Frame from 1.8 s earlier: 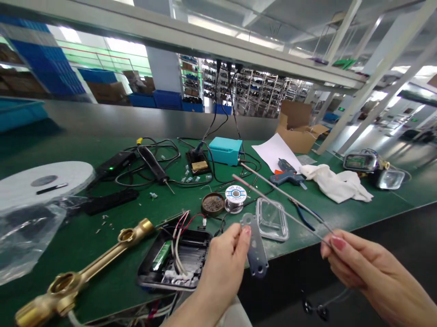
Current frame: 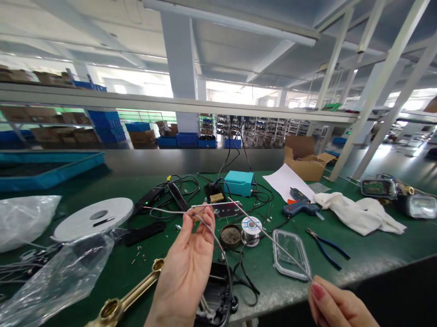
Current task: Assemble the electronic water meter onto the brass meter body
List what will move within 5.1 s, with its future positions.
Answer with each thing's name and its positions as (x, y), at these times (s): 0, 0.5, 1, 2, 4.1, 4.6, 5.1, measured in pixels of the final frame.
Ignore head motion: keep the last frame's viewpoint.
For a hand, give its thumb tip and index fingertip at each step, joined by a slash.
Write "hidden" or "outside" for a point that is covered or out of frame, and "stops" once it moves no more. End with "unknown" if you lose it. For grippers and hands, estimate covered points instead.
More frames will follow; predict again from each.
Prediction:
silver metal mounting plate: (217, 209) (214, 207) (236, 217) (121, 187) (135, 293) (142, 291) (142, 291)
pair of grey sensor cables: (287, 254) (291, 256) (285, 257) (183, 171) (130, 170) (140, 258) outside
left hand: (189, 220)/(197, 208) (179, 220)/(189, 206) (203, 223)/(212, 213) (98, 160)/(76, 182) (16, 182)/(45, 203) unknown

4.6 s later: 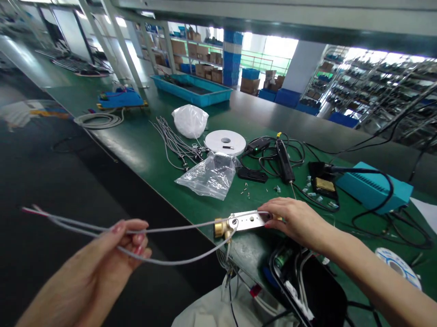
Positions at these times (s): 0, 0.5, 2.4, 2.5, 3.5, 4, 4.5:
pair of grey sensor cables: (257, 195) (236, 248) stops
black electric screwdriver: (284, 161) (284, 161) (284, 156) (283, 156) (381, 135) (417, 131) (393, 153)
right hand: (267, 224)/(259, 215) (265, 224)/(259, 215) (279, 160)/(288, 160) (278, 159)/(287, 160) (425, 90)/(361, 95) outside/(413, 99) outside/(416, 118)

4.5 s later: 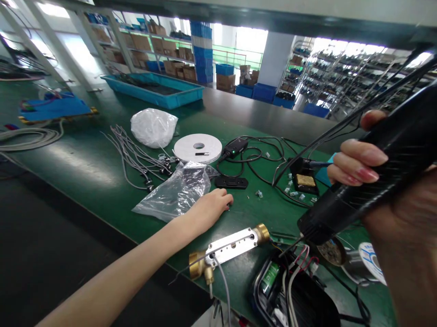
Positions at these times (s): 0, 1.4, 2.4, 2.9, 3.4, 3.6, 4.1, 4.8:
silver metal mounting plate: (231, 246) (231, 246) (241, 243) (242, 242) (239, 243) (233, 247) stops
black electric screwdriver: (376, 163) (342, 161) (334, 146) (321, 141) (320, 141) (348, 151) (339, 167) (303, 192)
brass meter body: (230, 252) (230, 252) (259, 237) (260, 237) (258, 237) (231, 253) stops
small silver screw: (229, 207) (249, 225) hidden hidden hidden hidden hidden hidden
small silver screw: hidden hidden hidden hidden hidden hidden (224, 203) (210, 246)
left hand: (228, 205)/(231, 208) (243, 224)/(250, 223) (242, 254)/(246, 246) (241, 252)/(246, 247) (237, 248)/(242, 236) (212, 213)/(219, 210) (224, 205)/(225, 208) (206, 245)/(207, 251)
right hand: outside/(399, 119) (334, 144)/(331, 133) (263, 171)/(268, 144) (250, 178)/(257, 169) (272, 162)/(269, 139) (311, 148)/(310, 122) (315, 161)/(318, 133) (282, 185)/(277, 148)

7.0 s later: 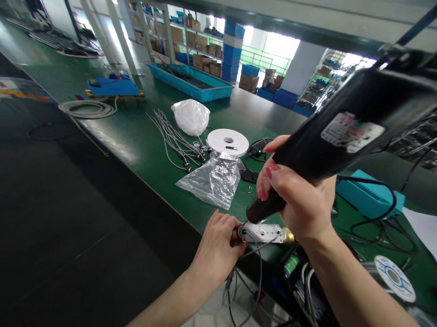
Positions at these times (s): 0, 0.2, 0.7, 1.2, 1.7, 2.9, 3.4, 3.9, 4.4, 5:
silver metal mounting plate: (262, 233) (261, 232) (260, 232) (260, 232) (260, 232) (271, 230) (274, 229) (261, 232) stops
black electric screwdriver: (331, 141) (339, 140) (393, 168) outside outside hidden outside outside outside (413, 238)
brass meter body: (262, 239) (261, 237) (262, 237) (262, 237) (262, 237) (253, 235) (255, 235) (260, 239) stops
small silver screw: hidden hidden (249, 191) (269, 198) (286, 230) hidden hidden hidden hidden hidden
small silver screw: hidden hidden hidden hidden hidden hidden hidden hidden (251, 187) (246, 241)
left hand: (241, 242)/(242, 237) (241, 241)/(244, 235) (248, 195)/(249, 196) (266, 198)/(265, 201) (281, 227)/(280, 232) (271, 240)/(271, 237) (273, 240)/(273, 236) (254, 184)/(252, 187) (255, 184)/(250, 187) (240, 243)/(243, 242)
right hand: (264, 169)/(266, 151) (281, 161)/(283, 141) (380, 156)/(387, 133) outside outside (371, 204)/(385, 202) (354, 190)/(354, 167) (422, 201)/(427, 179) (436, 202)/outside (411, 215)/outside

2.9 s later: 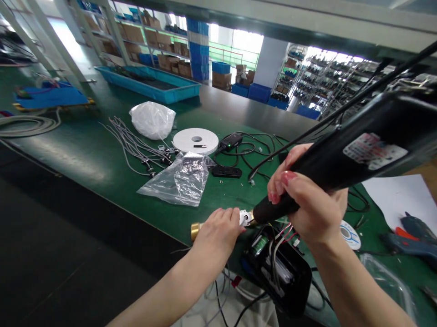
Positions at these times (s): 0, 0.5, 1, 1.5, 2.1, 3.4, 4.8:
silver metal mounting plate: (242, 219) (242, 217) (228, 222) (228, 222) (228, 222) (220, 225) (226, 219)
black electric screwdriver: (341, 159) (314, 144) (348, 158) (343, 165) (297, 192) (262, 187) (260, 137)
small silver screw: hidden hidden hidden (219, 182) (208, 233) hidden hidden
left hand: (239, 228)/(239, 225) (240, 228)/(240, 224) (221, 179)/(220, 182) (222, 179)/(219, 182) (203, 237)/(205, 235) (225, 233)/(221, 221) (221, 226)/(219, 216)
right hand: (278, 173)/(288, 169) (269, 164)/(269, 144) (311, 162)/(313, 144) (320, 162)/(326, 141) (300, 176)/(306, 152) (223, 192)/(230, 173) (253, 123)/(251, 128)

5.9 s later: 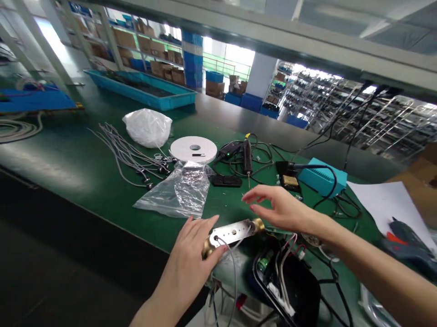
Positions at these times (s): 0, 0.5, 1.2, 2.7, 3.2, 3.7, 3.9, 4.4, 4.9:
pair of grey sensor cables: (232, 260) (232, 260) (232, 260) (232, 260) (232, 260) (231, 264) (251, 236) (271, 171) (306, 140)
black plastic bracket: (226, 181) (226, 181) (224, 180) (220, 185) (218, 195) (224, 202) (218, 198) (198, 191) (206, 187)
left hand: (223, 243)/(222, 219) (214, 232)/(217, 216) (205, 207)/(213, 204) (208, 179)/(207, 188) (204, 191)/(204, 193) (207, 201)/(207, 198) (204, 197)/(203, 194) (191, 193)/(184, 188) (198, 185)/(189, 179)
right hand: (253, 208)/(243, 202) (304, 219)/(293, 216) (232, 188)/(234, 181) (252, 209)/(247, 206) (251, 253)/(224, 236) (226, 262)/(225, 257) (234, 246)/(235, 245) (269, 176)/(270, 175) (330, 112)/(316, 119)

